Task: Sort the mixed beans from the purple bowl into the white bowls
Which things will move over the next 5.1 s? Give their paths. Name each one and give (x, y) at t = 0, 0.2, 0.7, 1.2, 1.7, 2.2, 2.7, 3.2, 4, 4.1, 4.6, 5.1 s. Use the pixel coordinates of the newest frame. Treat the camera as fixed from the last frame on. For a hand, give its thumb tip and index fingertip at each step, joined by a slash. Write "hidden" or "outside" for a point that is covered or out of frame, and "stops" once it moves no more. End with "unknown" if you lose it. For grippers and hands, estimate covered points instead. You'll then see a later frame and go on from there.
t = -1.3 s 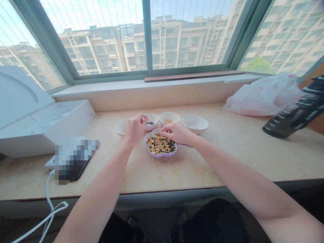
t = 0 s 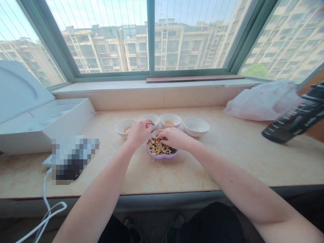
yellow bean: hidden hidden hidden (158, 140) (166, 122) (166, 123) (160, 131) (163, 127) (173, 119) (173, 119) hidden hidden
left hand: (150, 126)/(153, 124) (152, 127)/(154, 126) (153, 128)/(155, 126) (153, 128)/(156, 127) (154, 128)/(155, 127) (153, 128)/(155, 127) (153, 128)/(155, 127) (155, 129)/(155, 127) (152, 130)/(156, 129) (153, 130)/(156, 129) (155, 136)/(157, 140) (158, 142)/(163, 144)
right hand: (162, 142)/(159, 145) (161, 142)/(158, 145) (160, 143)/(158, 147) (158, 141)/(161, 142) (164, 120)/(171, 132) (163, 127)/(167, 130) (160, 131)/(165, 131) (162, 127)/(168, 128) (172, 119)/(173, 121) (173, 119)/(173, 122) (173, 120)/(172, 121) (168, 125)/(166, 127)

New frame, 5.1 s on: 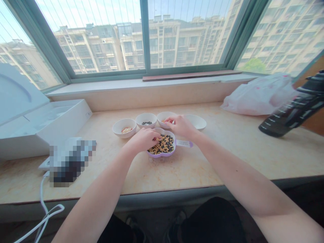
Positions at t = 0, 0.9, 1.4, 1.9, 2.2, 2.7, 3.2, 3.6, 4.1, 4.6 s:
black bean: hidden hidden (159, 141) (158, 126) (156, 122) (152, 119) (151, 120) (156, 122) (159, 125) (149, 120)
left hand: (156, 140)/(161, 143) (156, 141)/(160, 145) (158, 141)/(155, 146) (158, 128)/(155, 135) (159, 121)/(151, 131) (153, 118)/(152, 126) (149, 115)/(151, 127) (159, 123)/(155, 128) (157, 125)/(157, 125) (148, 120)/(151, 120)
right hand: (165, 123)/(164, 125) (162, 128)/(160, 131) (162, 129)/(161, 132) (163, 128)/(162, 131) (163, 129)/(161, 132) (163, 129)/(162, 133) (163, 130)/(162, 133) (162, 130)/(162, 133) (162, 131)/(160, 133) (163, 128)/(161, 130)

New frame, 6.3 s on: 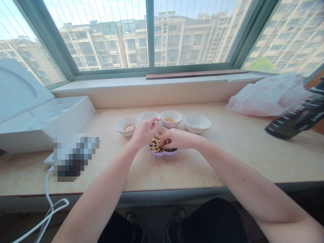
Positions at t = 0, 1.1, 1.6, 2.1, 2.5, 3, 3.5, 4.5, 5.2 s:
yellow bean: (162, 145) (170, 116) (166, 121) (161, 129) (164, 123) (175, 117) hidden hidden hidden
black bean: hidden hidden hidden hidden hidden hidden hidden (165, 141) (155, 116)
left hand: (157, 125)/(160, 122) (156, 127)/(159, 128) (158, 128)/(160, 130) (158, 129)/(159, 131) (158, 129)/(159, 130) (159, 131)/(161, 133) (160, 141)/(165, 143) (164, 142)/(164, 145) (160, 113)/(157, 124)
right hand: (163, 149)/(163, 151) (170, 114)/(174, 120) (165, 126)/(167, 126) (161, 131)/(162, 131) (164, 124)/(165, 125) (176, 117)/(174, 119) (171, 120)/(170, 121) (167, 123)/(166, 125) (164, 126)/(163, 127)

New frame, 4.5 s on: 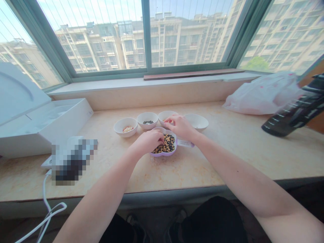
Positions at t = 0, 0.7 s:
black bean: (164, 142) (153, 117)
left hand: (163, 143)/(163, 146) (158, 114)/(155, 125)

